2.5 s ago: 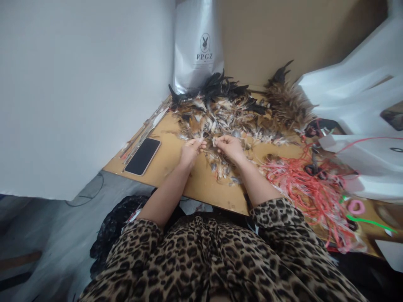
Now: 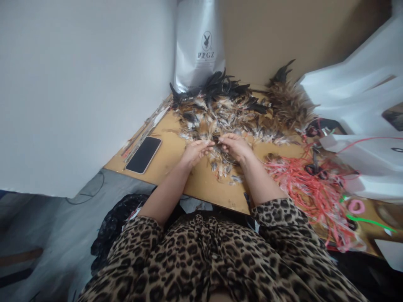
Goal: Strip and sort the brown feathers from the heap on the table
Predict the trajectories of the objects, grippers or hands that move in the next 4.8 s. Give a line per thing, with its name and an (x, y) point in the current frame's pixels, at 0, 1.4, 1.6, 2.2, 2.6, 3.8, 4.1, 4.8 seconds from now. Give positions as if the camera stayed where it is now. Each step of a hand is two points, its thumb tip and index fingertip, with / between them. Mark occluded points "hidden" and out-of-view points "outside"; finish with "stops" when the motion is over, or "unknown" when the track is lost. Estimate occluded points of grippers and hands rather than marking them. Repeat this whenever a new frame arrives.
bunch of brown feathers: (205, 137) (212, 136) (205, 135) (200, 136) (203, 136) (212, 135) stops
left hand: (209, 142)/(211, 143) (214, 145)/(213, 149) (209, 141)/(209, 145) (203, 138)/(204, 139) (208, 141)/(210, 142) (213, 146)/(213, 148) stops
right hand: (219, 140)/(222, 140) (214, 142)/(216, 144) (217, 140)/(218, 142) (215, 152)/(214, 154) (218, 140)/(219, 141) (215, 141)/(217, 144) stops

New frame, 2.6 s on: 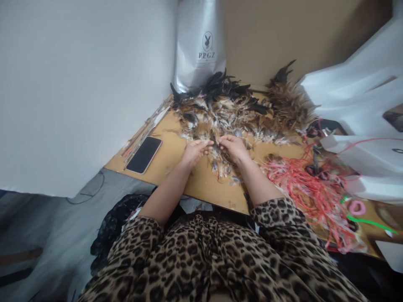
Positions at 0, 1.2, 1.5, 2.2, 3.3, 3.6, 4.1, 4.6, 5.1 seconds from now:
bunch of brown feathers: (204, 136) (212, 136) (213, 136) (214, 136) (201, 134) (206, 135) (208, 136) (211, 136) (214, 135)
left hand: (209, 141)/(210, 142) (213, 146)/(214, 148) (215, 146)/(214, 150) (215, 145)/(215, 150) (205, 138)/(207, 140) (211, 144)/(212, 144) (211, 145)/(212, 145) (213, 146)/(213, 148) (215, 146)/(215, 150)

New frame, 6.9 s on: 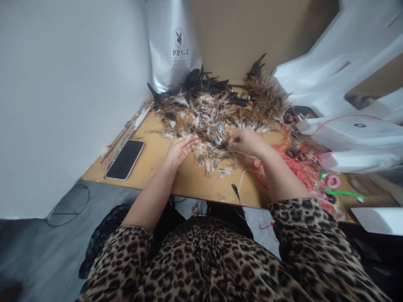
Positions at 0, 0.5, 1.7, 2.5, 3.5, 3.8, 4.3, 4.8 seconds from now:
bunch of brown feathers: (188, 131) (189, 134) (192, 131) (202, 136) (205, 140) (205, 142) (209, 155) (211, 138)
left hand: (191, 138)/(193, 137) (193, 140)/(195, 139) (196, 141)/(198, 140) (202, 147)/(203, 147) (207, 152)/(205, 155) (203, 150)/(202, 154) (214, 163)/(210, 167) (207, 148)/(206, 151)
right hand: (231, 144)/(230, 146) (240, 149)/(240, 150) (210, 145)/(211, 147) (213, 145)/(210, 147) (210, 146)/(209, 148) (211, 149)/(212, 151) (208, 155)/(209, 157) (209, 146)/(209, 148)

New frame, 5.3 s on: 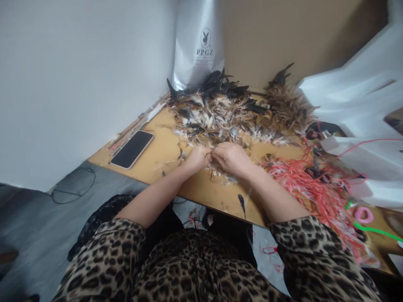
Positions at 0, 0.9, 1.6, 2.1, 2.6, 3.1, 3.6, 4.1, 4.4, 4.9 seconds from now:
bunch of brown feathers: (213, 158) (215, 146) (218, 141) (220, 141) (224, 137) (216, 148) (218, 149) (218, 146) (218, 144) (219, 141)
left hand: (212, 156)/(212, 162) (213, 151)/(213, 156) (215, 151)/(214, 156) (219, 153)/(219, 151) (220, 149)/(218, 151) (213, 144)/(217, 146) (215, 146)/(214, 148) (217, 152)/(215, 150) (216, 150)/(214, 149) (216, 149)/(214, 148)
right hand: (215, 155)/(216, 159) (216, 150)/(215, 155) (215, 147)/(217, 150) (219, 142)/(221, 144) (222, 141)/(225, 144) (218, 146)/(218, 146) (217, 148)/(222, 153) (218, 145)/(217, 148) (221, 148)/(218, 143) (220, 146)/(220, 149)

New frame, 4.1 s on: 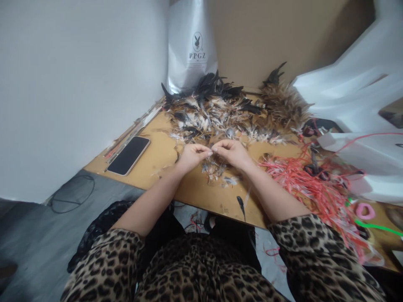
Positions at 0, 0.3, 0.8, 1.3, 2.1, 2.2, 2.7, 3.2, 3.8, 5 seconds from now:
bunch of brown feathers: (213, 148) (214, 147) (215, 144) (214, 142) (210, 153) (210, 152) (214, 154) (214, 153) (214, 148) (217, 140)
right hand: (213, 148)/(213, 151) (217, 151)/(214, 146) (216, 149)/(216, 152) (215, 150)/(211, 150) (213, 153)/(211, 157) (213, 152)/(211, 156) (214, 154)/(213, 154) (215, 152)/(216, 151) (219, 145)/(220, 146) (217, 150)/(217, 152)

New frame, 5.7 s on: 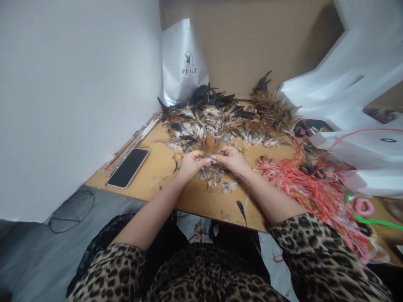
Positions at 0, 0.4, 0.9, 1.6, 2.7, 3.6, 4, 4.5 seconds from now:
bunch of brown feathers: (211, 148) (209, 148) (214, 146) (213, 139) (255, 126) (246, 123) stops
left hand: (212, 160)/(206, 157) (211, 159)/(206, 159) (213, 161)/(208, 159) (213, 156)/(208, 156) (206, 154)/(206, 152) (191, 145)/(191, 145) stops
right hand: (211, 157)/(215, 158) (212, 156)/(212, 157) (213, 155)/(214, 155) (213, 153)/(216, 154) (254, 135)/(253, 138) (239, 135)/(238, 132) (208, 154)/(207, 157) (206, 156)/(206, 158)

